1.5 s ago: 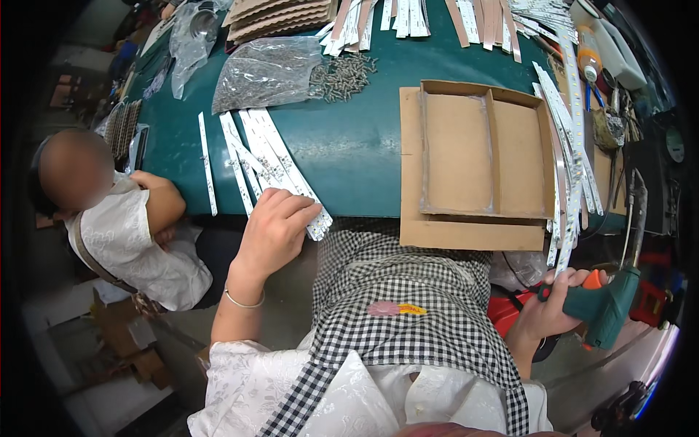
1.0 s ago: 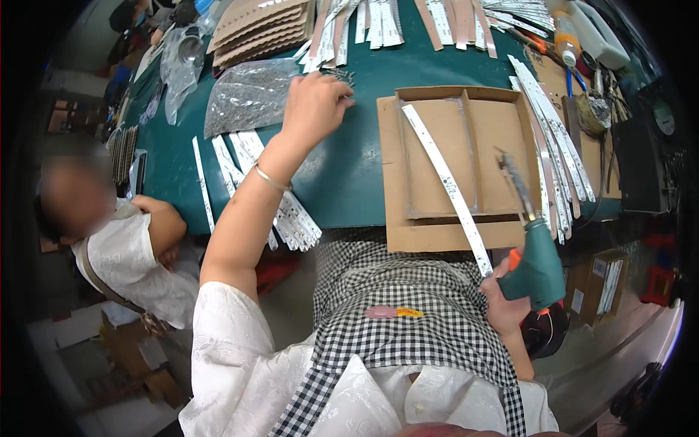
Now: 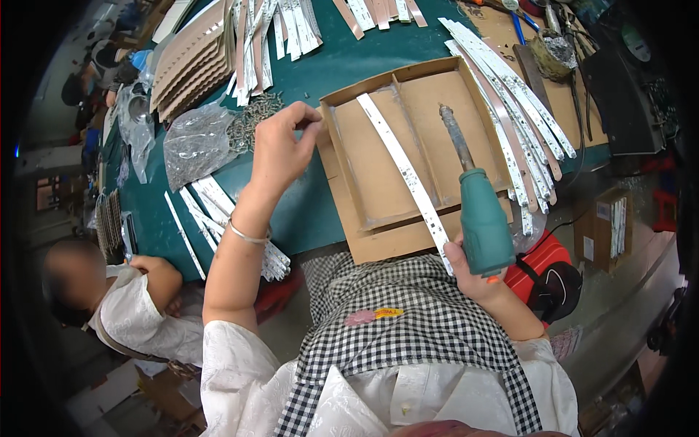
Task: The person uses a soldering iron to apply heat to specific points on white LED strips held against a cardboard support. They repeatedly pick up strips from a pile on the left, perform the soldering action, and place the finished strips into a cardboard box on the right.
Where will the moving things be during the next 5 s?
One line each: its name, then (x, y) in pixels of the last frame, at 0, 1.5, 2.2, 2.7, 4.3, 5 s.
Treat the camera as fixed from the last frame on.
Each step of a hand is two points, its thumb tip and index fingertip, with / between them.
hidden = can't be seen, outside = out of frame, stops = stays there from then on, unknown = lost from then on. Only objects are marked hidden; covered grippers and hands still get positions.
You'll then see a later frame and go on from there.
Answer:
green soldering gun: (479, 204) (486, 168) (483, 211) (525, 205) (556, 194) (581, 226)
small electronic component: (320, 121) (410, 200) (398, 173) stops
left hand: (315, 125)/(314, 117) (399, 202)/(402, 195) (389, 178)/(392, 172) (394, 179)/(395, 177) (396, 176)/(397, 175) (387, 203)/(394, 190)
right hand: (450, 242)/(459, 226) (445, 223)/(455, 197) (448, 256)/(453, 232) (481, 257)/(495, 206) (529, 259)/(531, 204) (514, 255)/(546, 209)

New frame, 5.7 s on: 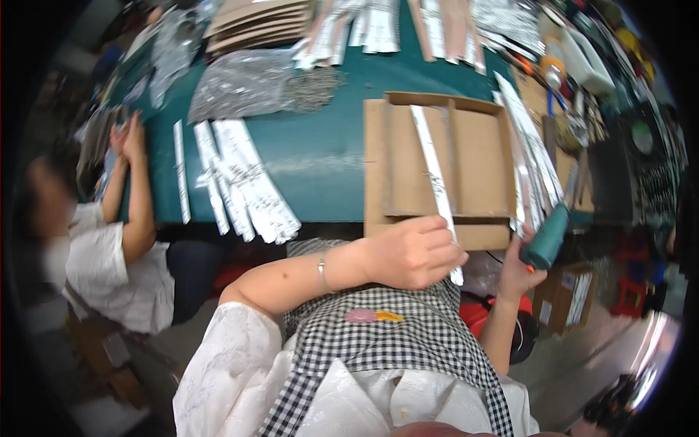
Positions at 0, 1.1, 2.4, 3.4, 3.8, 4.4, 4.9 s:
green soldering gun: (552, 232) (519, 284) (470, 224) (523, 229) (512, 222) (504, 199) (505, 191)
white LED strip: (437, 186) (232, 187) hidden hidden hidden hidden hidden
white LED strip: hidden (446, 174) (431, 181) stops
left hand: (441, 267)/(458, 253) (266, 226)/(271, 218) (370, 95)/(363, 89) (335, 74)/(339, 71) (345, 78)/(336, 75) (427, 223)/(450, 174) (435, 233)/(452, 209)
right hand: (518, 233)/(536, 229) (492, 248)/(497, 253) (418, 258)/(431, 245) (467, 246)/(493, 223) (461, 238)/(470, 239) (443, 237)/(467, 189) (437, 234)/(470, 182)

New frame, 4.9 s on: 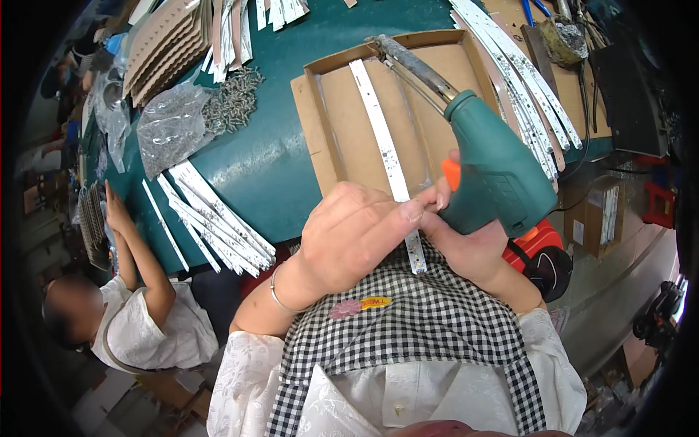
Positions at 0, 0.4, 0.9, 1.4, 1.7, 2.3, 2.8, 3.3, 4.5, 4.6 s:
green soldering gun: (489, 151) (495, 147) (495, 157) (511, 150) (505, 151) (497, 142) (538, 193) (527, 194) (602, 193) (607, 197)
small electronic component: (405, 210) (409, 204) (401, 198) (381, 152) (378, 150) (386, 155) (384, 154) stops
left hand: (406, 227)/(411, 208) (403, 220)/(404, 201) (385, 209)/(388, 198) (371, 158)/(374, 151) (370, 157)/(372, 152) (377, 159)/(382, 156) (377, 160)/(379, 157) (379, 159)/(381, 157) (395, 236)/(413, 217) (405, 245)/(428, 225)
right hand: (415, 221)/(436, 153) (414, 211)/(432, 156) (422, 202)/(444, 153) (441, 202)/(470, 144) (438, 203)/(464, 144) (438, 200)/(458, 139) (500, 250)/(514, 196) (495, 251)/(507, 205) (545, 249)/(569, 185) (537, 239)/(575, 184)

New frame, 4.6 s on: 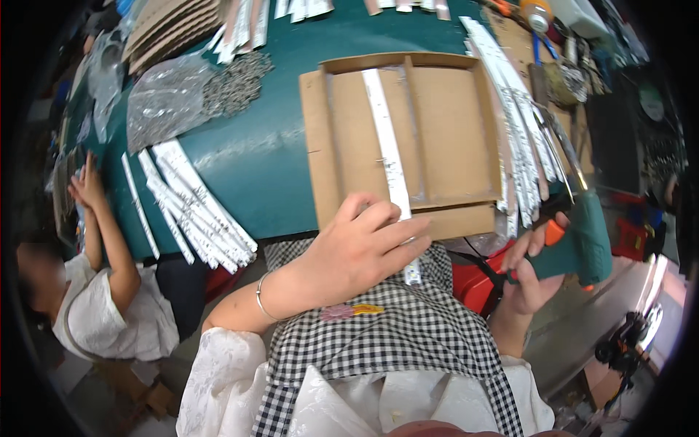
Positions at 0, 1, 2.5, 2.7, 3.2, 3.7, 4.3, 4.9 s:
green soldering gun: (588, 224) (531, 160) (543, 218) (528, 224) (487, 241) (529, 199) (512, 173) (505, 157)
white LED strip: (394, 173) (183, 213) hidden hidden hidden hidden hidden hidden
white LED strip: hidden hidden (412, 158) (403, 165) (398, 166) stops
small electronic component: hidden hidden hidden hidden hidden (404, 242) (416, 225) (387, 164)
left hand: (394, 254)/(419, 236) (230, 241)/(234, 223) (274, 77)/(274, 69) (269, 63)/(267, 59) (277, 63)/(280, 58) (391, 240)/(386, 230) (407, 236)/(403, 223) (373, 168)/(378, 162)
right hand: (520, 258)/(558, 210) (522, 190)/(546, 164) (476, 244)/(515, 213) (454, 259)/(496, 222) (415, 274)/(437, 262) (439, 243)/(476, 189) (417, 230)/(451, 169) (433, 204)/(447, 186)

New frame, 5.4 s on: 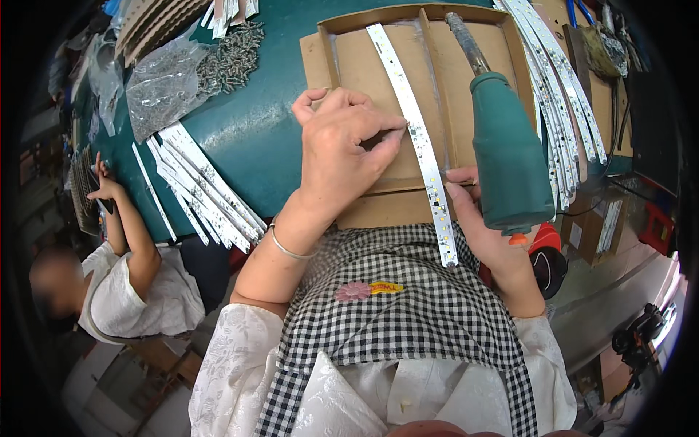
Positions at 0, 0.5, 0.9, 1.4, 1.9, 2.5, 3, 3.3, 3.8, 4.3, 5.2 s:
green soldering gun: (505, 133) (505, 134) (509, 124) (499, 114) (490, 112) (546, 194) (547, 195) (547, 196) (563, 206) (563, 202) (632, 202)
left hand: (393, 131)/(398, 124) (394, 134)/(404, 128) (395, 137)/(404, 129) (398, 134)/(408, 128) (401, 133)/(411, 128) (410, 134)/(410, 127) (411, 133)/(410, 125) (409, 132)/(409, 126) (409, 133)/(410, 127) (409, 132)/(408, 127) (437, 228)/(479, 207)
right hand: (450, 198)/(475, 156) (453, 197)/(478, 154) (467, 179)/(474, 157) (464, 172)/(474, 143) (453, 172)/(474, 136) (508, 248)/(527, 196) (510, 250)/(523, 205) (509, 250)/(524, 206) (518, 254)/(541, 200) (523, 258)/(547, 194) (561, 218)/(600, 177)

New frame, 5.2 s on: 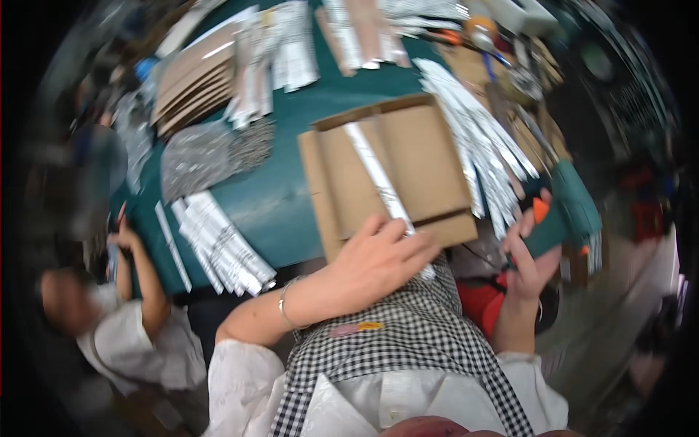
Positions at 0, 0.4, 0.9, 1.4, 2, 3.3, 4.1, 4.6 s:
green soldering gun: (571, 197) (531, 178) (559, 172) (562, 165) (604, 208) (502, 235) (468, 172) (468, 178)
white LED strip: (388, 194) (387, 182) (204, 240) (213, 241) hidden hidden hidden hidden
white LED strip: hidden hidden hidden hidden (519, 157) (381, 203) stops
left hand: (406, 261)/(436, 240) (404, 274)/(426, 258) (250, 280)/(259, 265) (247, 272)/(260, 259) (273, 146)/(270, 141) (378, 238)/(389, 228) (389, 247)/(384, 233) (393, 242)/(391, 228)
right hand: (511, 236)/(539, 193) (504, 207)/(530, 189) (528, 187)/(552, 185) (530, 181)/(552, 176) (550, 210)/(579, 200) (432, 263)/(443, 260) (406, 246)/(434, 178) (406, 235)/(415, 217)

